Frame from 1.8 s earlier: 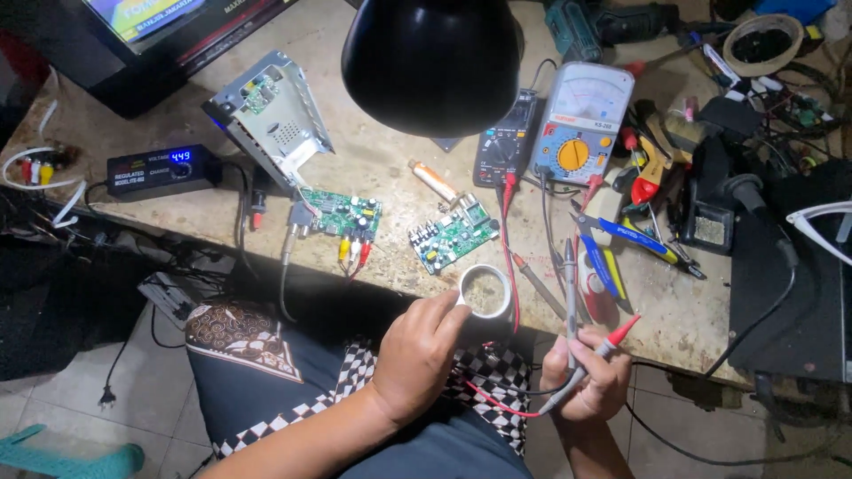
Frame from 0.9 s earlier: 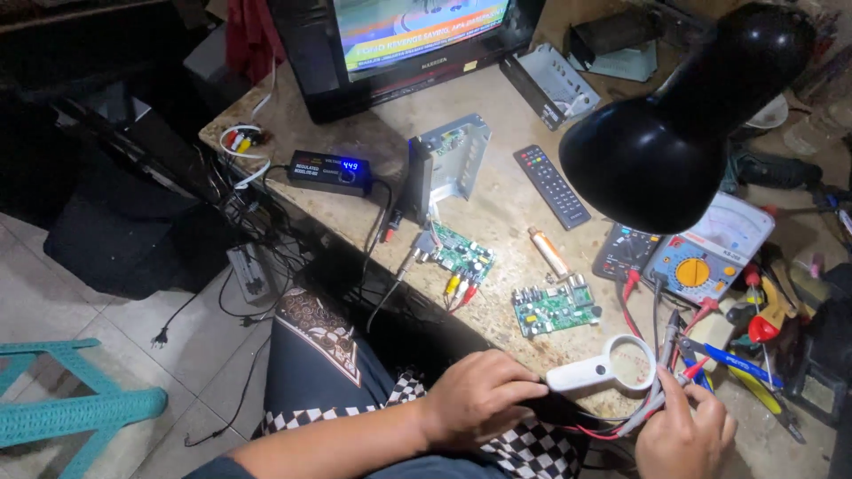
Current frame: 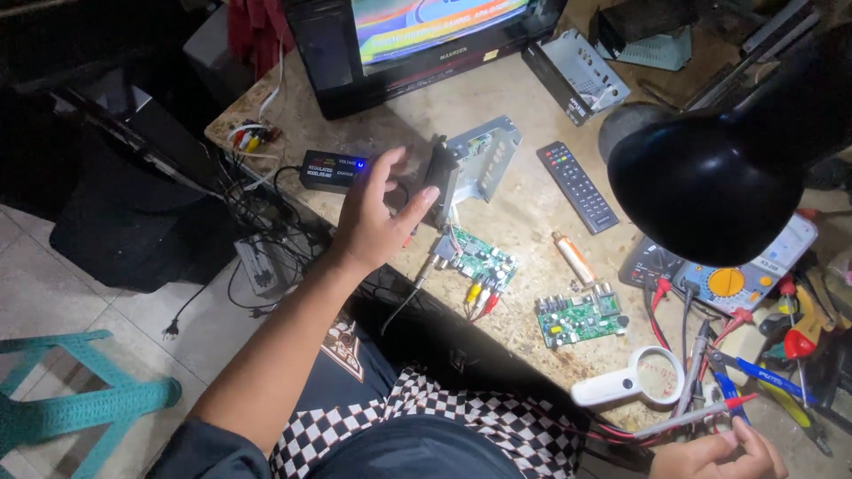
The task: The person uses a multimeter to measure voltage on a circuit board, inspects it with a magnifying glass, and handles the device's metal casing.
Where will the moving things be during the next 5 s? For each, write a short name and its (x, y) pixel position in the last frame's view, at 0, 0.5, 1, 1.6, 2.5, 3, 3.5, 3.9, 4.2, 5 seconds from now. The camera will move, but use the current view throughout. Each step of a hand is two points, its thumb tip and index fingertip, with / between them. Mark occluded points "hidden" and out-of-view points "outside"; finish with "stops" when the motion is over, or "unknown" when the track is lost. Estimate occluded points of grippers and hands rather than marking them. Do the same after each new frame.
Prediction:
left hand: (430, 195)/(407, 154) (325, 307)/(305, 288) (332, 291)/(303, 276) (323, 287)/(301, 278) (319, 286)/(298, 277) (319, 285)/(297, 276) (321, 285)/(296, 275) (320, 286)/(296, 277) (319, 285)/(296, 277) (316, 280)/(298, 274)
right hand: (738, 437)/(738, 430) (738, 413)/(742, 407) (737, 424)/(744, 410) (738, 430)/(744, 415) (730, 430)/(735, 414) (729, 429)/(735, 413) (727, 428)/(734, 411) (727, 423)/(734, 411) (725, 423)/(734, 410) (725, 423)/(739, 417)

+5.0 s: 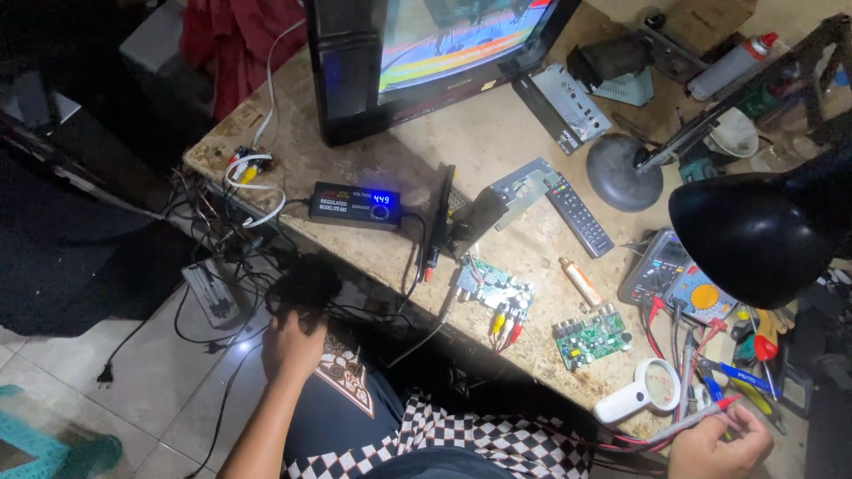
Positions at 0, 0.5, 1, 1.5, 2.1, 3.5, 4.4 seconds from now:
left hand: (323, 316)/(297, 308) (325, 318)/(302, 309) (328, 317)/(309, 305) (330, 317)/(304, 307) (312, 313)/(298, 304) (257, 239)/(258, 238) (316, 373)/(312, 362)
right hand: (725, 420)/(737, 414) (729, 422)/(736, 415) (729, 427)/(738, 413) (728, 426)/(736, 412) (726, 427)/(735, 415) (747, 434)/(762, 426) (629, 334)/(637, 322)

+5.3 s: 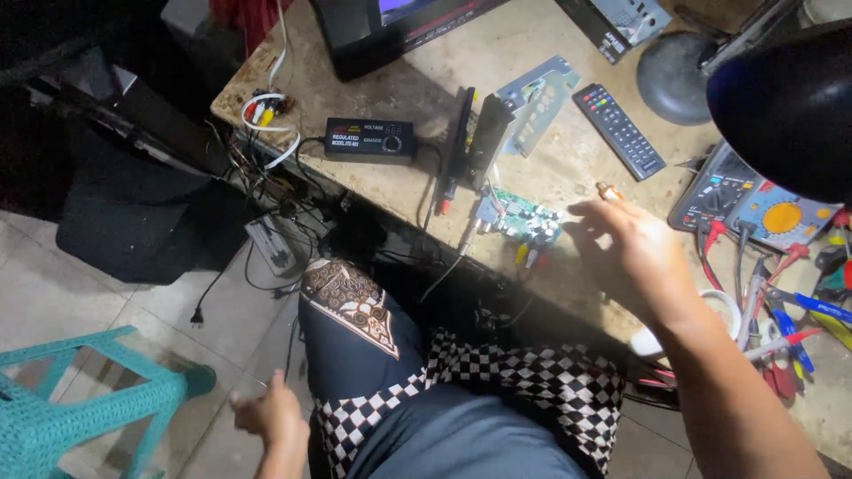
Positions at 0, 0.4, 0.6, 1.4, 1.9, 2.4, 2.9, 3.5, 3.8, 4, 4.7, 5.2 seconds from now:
open metal set-top box casing with black front and ribbon cable: (518, 120) (518, 120) (518, 120) (518, 120) (518, 120) (518, 120) (517, 109) (526, 121) (525, 121) (521, 119) (461, 122) (478, 233)
left hand: (278, 369)/(245, 387) (467, 258)/(462, 248) (477, 239)/(480, 218) (502, 250)/(484, 229) (501, 248)/(481, 228) (496, 244)/(481, 233) (494, 162)/(466, 130) (504, 162)/(483, 146) (502, 162)/(483, 144) (501, 157)/(482, 138) (441, 165)/(441, 150) (440, 217)/(444, 237)
right hand: (569, 229)/(568, 217) (503, 214)/(506, 207) (501, 212)/(506, 208) (506, 204)/(509, 211) (510, 206)/(515, 215) (508, 206)/(510, 208) (508, 205)/(515, 200) (528, 196)/(531, 191) (526, 195)/(535, 178) (528, 191)/(541, 178) (490, 256)/(507, 219) (554, 326)/(549, 303)

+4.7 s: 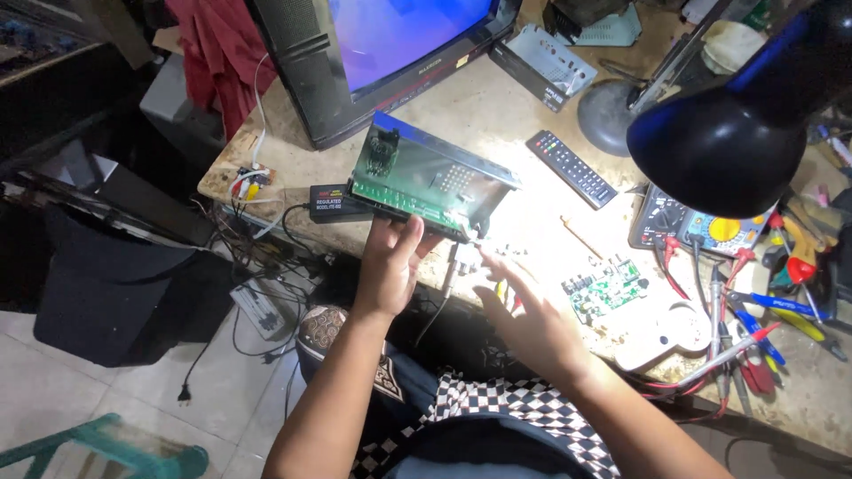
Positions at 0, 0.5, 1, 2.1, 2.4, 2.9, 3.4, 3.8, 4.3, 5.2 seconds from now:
open metal set-top box casing with black front and ribbon cable: (433, 177) (459, 274) (499, 337) (518, 356) (511, 352) (504, 351) (502, 351) (504, 350) (510, 344) (536, 355)
left hand: (420, 217)/(418, 203) (424, 264)/(431, 281) (488, 307)/(493, 319) (542, 347)/(529, 322) (519, 326)/(517, 323) (509, 310)/(521, 318) (505, 305)/(519, 328) (509, 311)/(524, 319) (504, 298)/(519, 296) (520, 342)/(525, 301)
right hand: (475, 293)/(485, 258) (543, 351)/(535, 329) (562, 340)/(539, 317) (555, 357)/(529, 337) (560, 355)/(534, 328) (559, 361)/(540, 325) (555, 365)/(535, 330) (554, 370)/(536, 329) (564, 362)/(547, 331) (588, 348)/(551, 358)

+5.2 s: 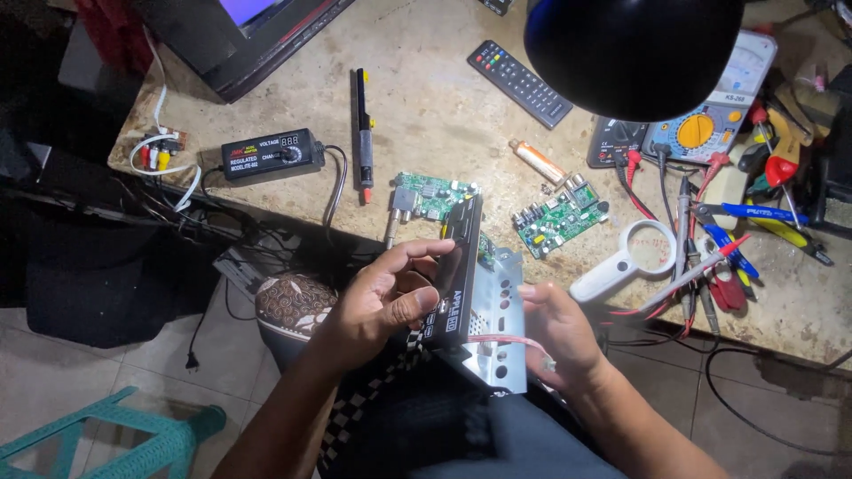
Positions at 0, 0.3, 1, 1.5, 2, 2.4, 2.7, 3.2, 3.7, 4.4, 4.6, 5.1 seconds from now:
open metal set-top box casing with black front and ribbon cable: (475, 299) (479, 302) (457, 281) (431, 280) (431, 282) (434, 291) (428, 297) (426, 306) (427, 302) (441, 298) stops
left hand: (430, 294)/(447, 246) (428, 294)/(445, 247) (370, 256)/(411, 241) (340, 232)/(386, 238) (339, 236)/(393, 236) (346, 242)/(391, 238) (338, 247)/(385, 245) (345, 260)/(392, 261) (338, 256)/(390, 256) (362, 262)/(391, 249) (359, 262)/(384, 254) (356, 253)/(365, 249)
right hand: (525, 287)/(488, 301) (513, 283)/(481, 294) (494, 313)/(487, 294) (501, 308)/(478, 279) (488, 323)/(475, 276) (493, 305)/(486, 276) (475, 312)/(467, 283) (476, 320)/(499, 314) (483, 311)/(503, 316) (497, 310)/(487, 287) (492, 308)/(481, 282) (492, 302)/(475, 281)

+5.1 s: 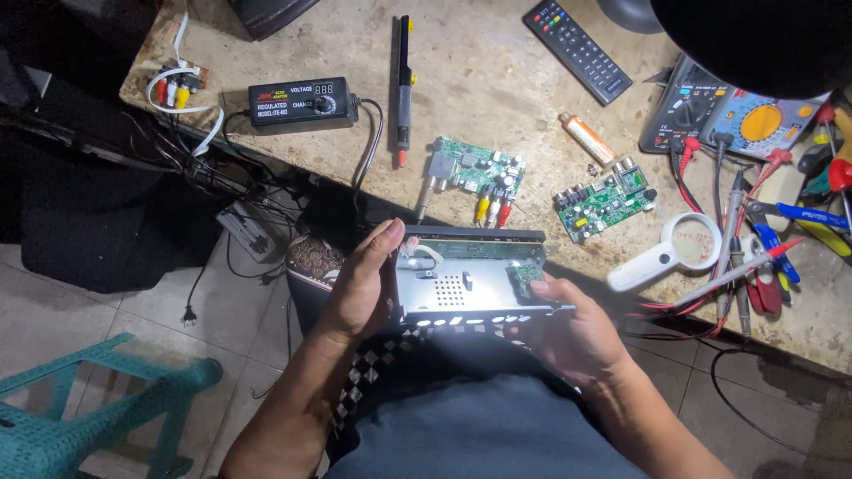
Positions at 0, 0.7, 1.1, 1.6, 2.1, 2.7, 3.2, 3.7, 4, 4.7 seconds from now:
open metal set-top box casing with black front and ribbon cable: (474, 275) (468, 270) (494, 270) (494, 273) (417, 266) (299, 198) (323, 185) (344, 177) (343, 178) (338, 196)
open metal set-top box casing with black front: outside outside outside outside outside outside outside (498, 72) (498, 94) (500, 107)
left hand: (394, 221)/(395, 217) (386, 227)/(415, 227) (409, 275)/(437, 231) (409, 294)/(425, 250) (354, 268)/(366, 244) (297, 254)/(245, 227) (342, 244)/(263, 221) (375, 235)/(308, 229) (377, 234)/(310, 232) (368, 248)/(286, 255)
right hand: (530, 286)/(508, 262) (527, 287)/(516, 277) (553, 298)/(531, 261) (553, 275)/(539, 250) (553, 136)/(548, 113) outside outside (573, 100)/(557, 89) (575, 113)/(558, 108) (578, 131)/(563, 118)

